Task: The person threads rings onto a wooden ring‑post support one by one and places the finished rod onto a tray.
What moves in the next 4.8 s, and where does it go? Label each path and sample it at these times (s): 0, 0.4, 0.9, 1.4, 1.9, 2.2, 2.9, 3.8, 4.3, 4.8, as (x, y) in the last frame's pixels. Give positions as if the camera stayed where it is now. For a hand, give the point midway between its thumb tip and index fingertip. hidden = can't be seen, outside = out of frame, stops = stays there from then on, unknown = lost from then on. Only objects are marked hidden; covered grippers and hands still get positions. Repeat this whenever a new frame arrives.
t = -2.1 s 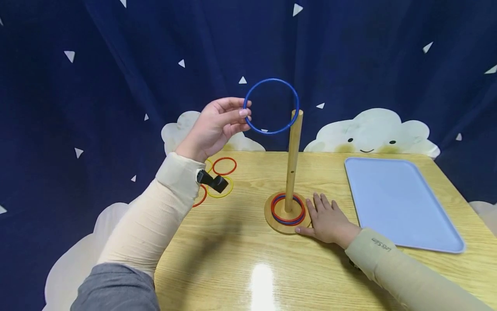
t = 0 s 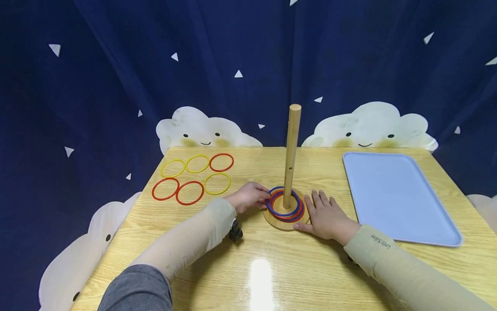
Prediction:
yellow plastic ring: (217, 184) (217, 184) (217, 184) (217, 184) (217, 184) (218, 183) (224, 183) (237, 183) (256, 138) (271, 84)
left hand: (273, 195) (276, 197) (240, 171) (207, 164) (212, 169) (213, 173) (213, 182) (227, 176) (242, 138) (250, 90)

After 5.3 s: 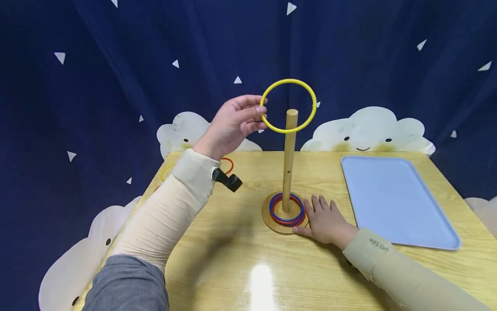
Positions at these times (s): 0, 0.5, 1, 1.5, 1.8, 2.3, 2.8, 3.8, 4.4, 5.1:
yellow plastic ring: (288, 105) (288, 159) (282, 193) (284, 204) stops
red plastic ring: (190, 196) (190, 196) (190, 196) (190, 196) (190, 196) (190, 196) (190, 196) (198, 211) (211, 192) (235, 125)
left hand: (267, 107) (274, 153) (270, 186) (273, 196) (275, 198) (243, 183) (187, 185) (189, 206) (200, 190) (220, 128)

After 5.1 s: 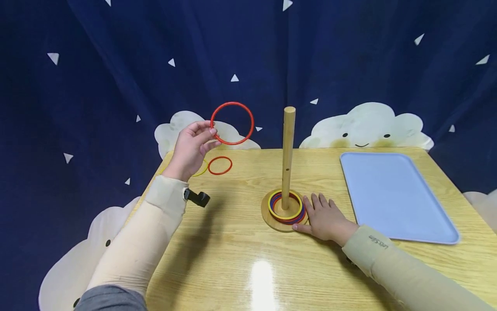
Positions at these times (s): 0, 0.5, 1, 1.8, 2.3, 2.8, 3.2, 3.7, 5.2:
red plastic ring: (232, 124) (252, 87) (289, 126) (282, 185) (284, 200) (285, 202) stops
left hand: (218, 127) (232, 95) (268, 124) (270, 178) (272, 193) (272, 197) (273, 198) (234, 172) (152, 186)

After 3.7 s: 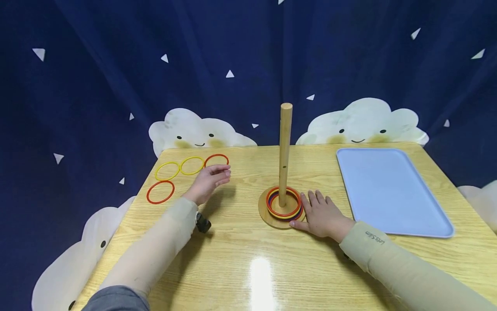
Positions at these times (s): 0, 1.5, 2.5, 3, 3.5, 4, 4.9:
red plastic ring: (161, 192) (160, 192) (161, 191) (175, 157) (219, 113) (256, 91) (282, 146)
left hand: (231, 170) (147, 185) (153, 197) (168, 162) (204, 116) (234, 95) (265, 140)

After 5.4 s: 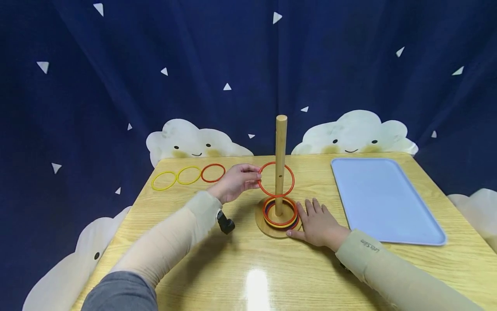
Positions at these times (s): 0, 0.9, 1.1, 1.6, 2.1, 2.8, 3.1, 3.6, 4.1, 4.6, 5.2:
red plastic ring: (276, 180) (279, 207) stops
red plastic ring: (213, 173) (213, 173) (213, 173) (213, 173) (213, 173) (213, 173) (213, 172) (213, 172) (219, 186) (219, 187) (224, 182)
left hand: (263, 174) (268, 201) (268, 203) (266, 202) (232, 176) (202, 170) (207, 176) (209, 180) (209, 188) (210, 187) (218, 181)

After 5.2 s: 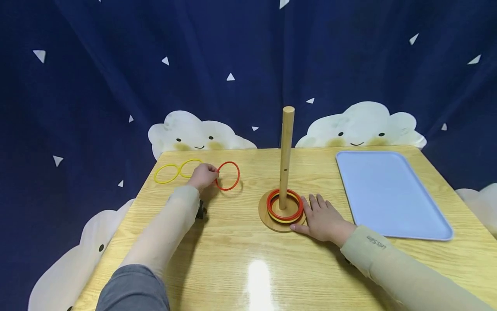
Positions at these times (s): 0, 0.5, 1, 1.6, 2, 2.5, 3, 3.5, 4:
red plastic ring: (228, 176) (240, 119) (258, 87) (289, 121) (282, 171) (282, 198) (285, 203) stops
left hand: (221, 175) (226, 124) (237, 93) (269, 120) (270, 165) (272, 192) (271, 194) (209, 164) (163, 165)

